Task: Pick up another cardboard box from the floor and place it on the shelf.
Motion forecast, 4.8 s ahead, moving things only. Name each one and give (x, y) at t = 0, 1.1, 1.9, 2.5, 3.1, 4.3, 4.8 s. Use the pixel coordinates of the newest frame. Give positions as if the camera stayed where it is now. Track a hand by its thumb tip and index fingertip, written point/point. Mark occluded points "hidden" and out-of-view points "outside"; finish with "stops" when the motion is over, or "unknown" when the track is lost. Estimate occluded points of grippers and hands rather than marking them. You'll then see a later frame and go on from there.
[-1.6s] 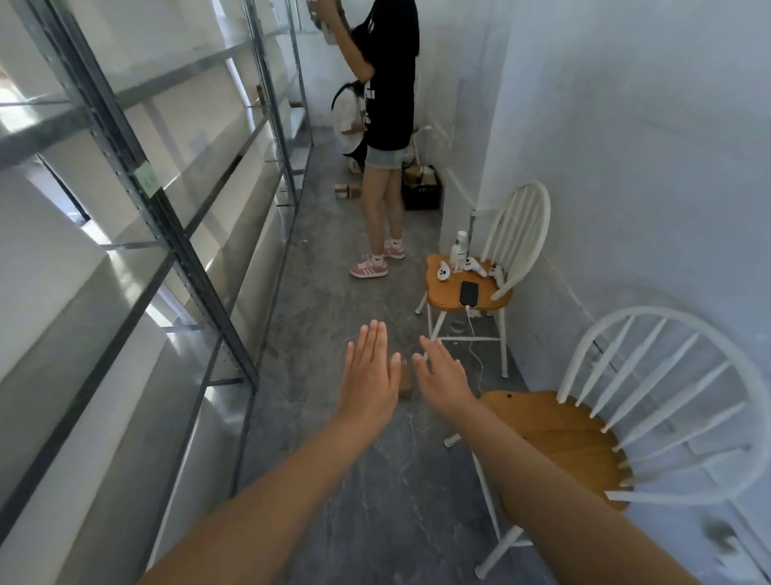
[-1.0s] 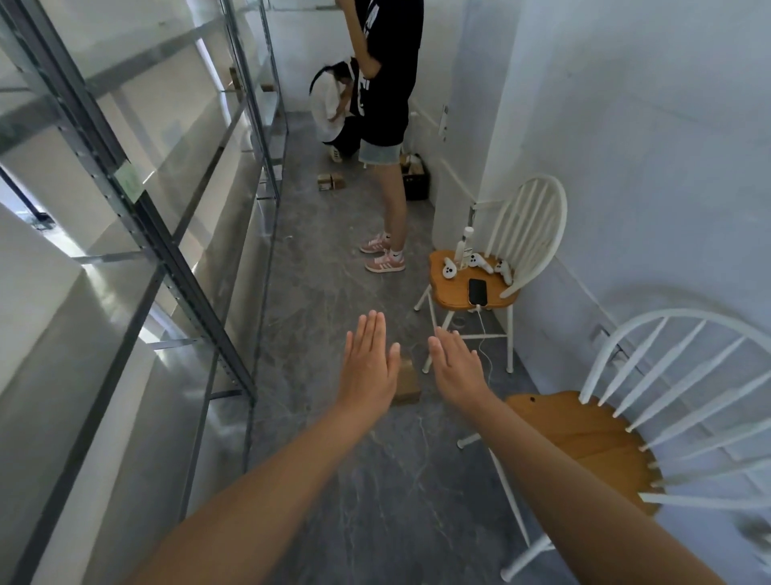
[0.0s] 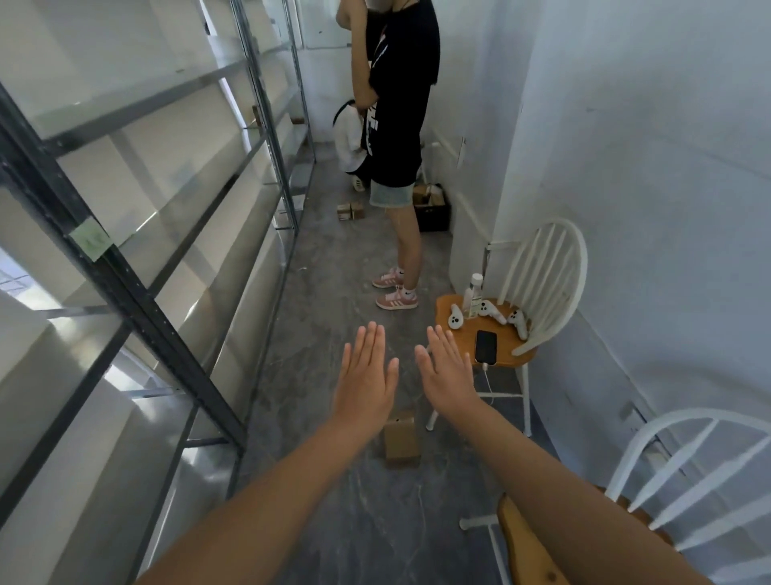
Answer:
brown cardboard box with green note: (401, 439) (401, 439) (401, 439) (401, 439) (401, 439) (367, 387) (323, 348)
left hand: (392, 355)/(375, 323) (378, 301)/(366, 279) (364, 284)/(356, 268) (372, 324)/(362, 314) (373, 425)/(366, 419) (341, 385)/(347, 392) (289, 349)/(295, 358)
right hand: (421, 346)/(430, 326) (397, 295)/(407, 284) (380, 280)/(389, 273) (396, 327)/(402, 322) (407, 400)/(413, 398) (379, 367)/(382, 374) (337, 319)/(340, 331)

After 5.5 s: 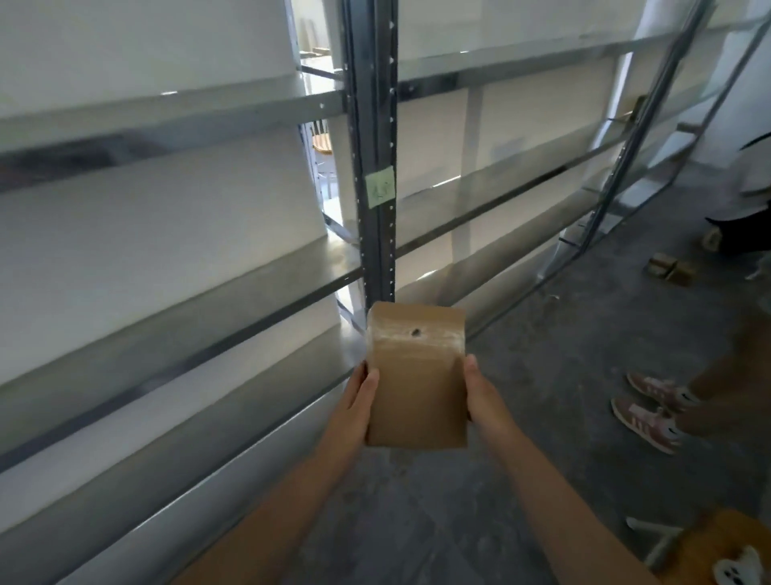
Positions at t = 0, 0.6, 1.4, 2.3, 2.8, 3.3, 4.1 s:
brown cardboard box with green note: (417, 375) (93, 402) outside outside outside outside outside
left hand: (380, 363)/(376, 356) (46, 421)/(44, 402) outside outside outside outside outside
right hand: (468, 354)/(452, 363) (189, 352)/(175, 367) outside outside outside outside outside

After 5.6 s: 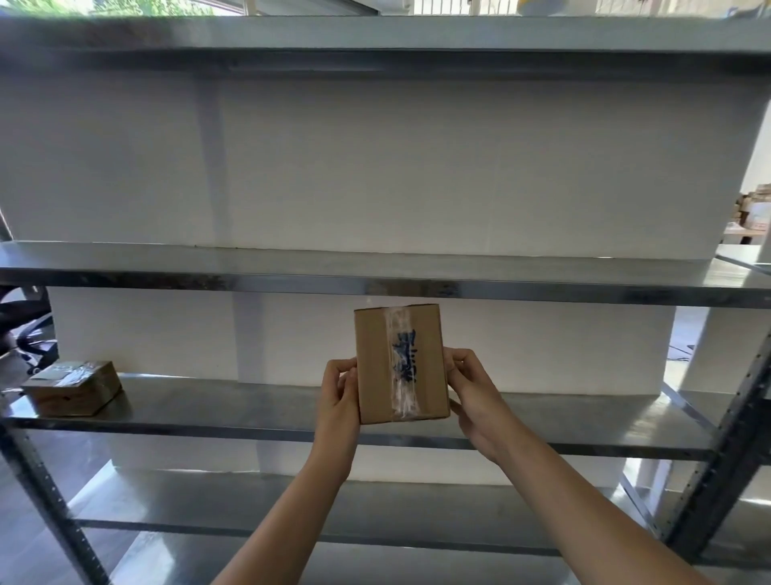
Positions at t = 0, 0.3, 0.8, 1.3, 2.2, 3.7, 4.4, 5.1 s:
brown cardboard box with green note: (401, 363) (394, 367) (407, 358) (398, 360) (406, 359) (422, 356) (437, 364) (413, 359)
left hand: (355, 367)/(367, 365) (342, 357)/(357, 371) (351, 354)/(371, 365) (370, 372)/(361, 349) (344, 386)/(353, 367) (381, 404)/(375, 369) (352, 370)/(363, 372) (353, 384)/(357, 360)
right hand: (440, 352)/(429, 356) (427, 371)/(427, 343) (448, 349)/(435, 340) (437, 370)/(434, 367) (468, 356)/(459, 333) (477, 372)/(493, 320) (502, 360)/(491, 357) (479, 364)/(497, 328)

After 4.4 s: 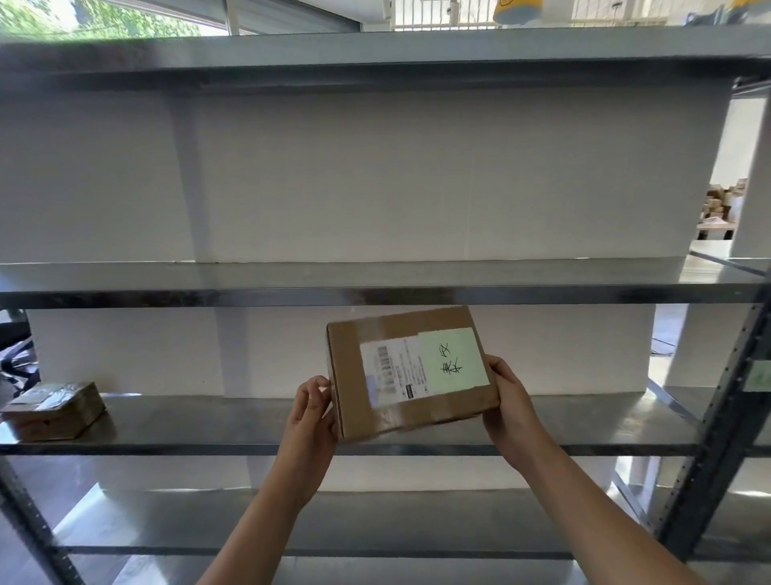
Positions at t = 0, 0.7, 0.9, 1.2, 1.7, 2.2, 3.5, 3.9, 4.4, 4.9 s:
brown cardboard box with green note: (411, 373) (387, 369) (380, 372) (376, 378) (394, 374) (402, 375) (196, 442) outside outside outside
left hand: (323, 383)/(339, 383) (327, 396)/(333, 371) (315, 380)/(305, 372) (308, 378)/(311, 380) (328, 360)/(331, 354) (342, 377)/(363, 376) (104, 498)/(142, 482) outside outside outside
right hand: (476, 365)/(464, 363) (451, 371)/(470, 334) (449, 375)/(448, 347) (464, 358)/(439, 352) (448, 363)/(429, 353) (449, 355)/(427, 349) (251, 398)/(218, 404) (62, 424)/(25, 427) outside outside

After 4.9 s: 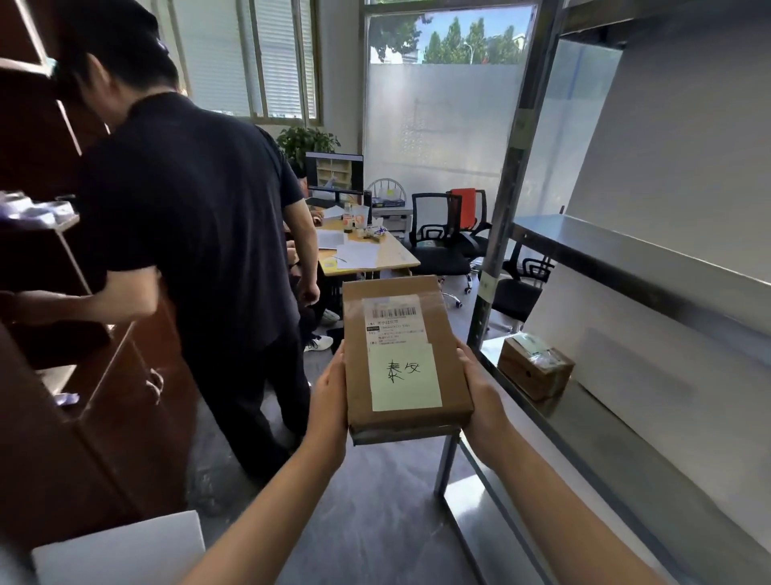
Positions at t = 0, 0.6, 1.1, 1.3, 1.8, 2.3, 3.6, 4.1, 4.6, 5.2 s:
brown cardboard box with green note: (405, 357) (417, 300) (400, 276) (390, 265) (392, 260) (423, 248) (454, 198) (470, 198) (500, 213) (565, 198)
left hand: (349, 350)/(367, 349) (377, 298)/(391, 300) (366, 269)/(377, 273) (358, 258)/(367, 261) (364, 252)/(376, 257) (396, 241)/(406, 246) (435, 202)/(441, 205) (456, 196)/(457, 195) (482, 200)/(498, 203) (536, 185)/(542, 193)
right hand: (456, 352)/(436, 333) (452, 288)/(444, 279) (430, 267)/(425, 260) (418, 256)/(414, 249) (419, 251)/(418, 246) (449, 238)/(449, 235) (479, 190)/(480, 183) (493, 189)/(498, 185) (523, 204)/(530, 200) (603, 195)/(610, 193)

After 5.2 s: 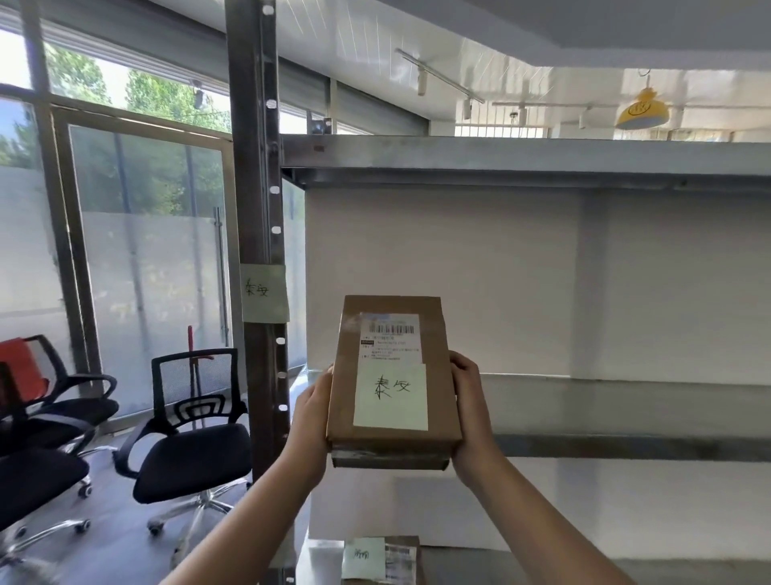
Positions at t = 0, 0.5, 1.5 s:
brown cardboard box with green note: (393, 380) (380, 369) (379, 378)
left hand: (337, 374)/(360, 385) (333, 351)/(354, 361) (330, 367)/(345, 373)
right hand: (441, 365)/(433, 357) (417, 346)/(399, 354) (438, 366)/(417, 374)

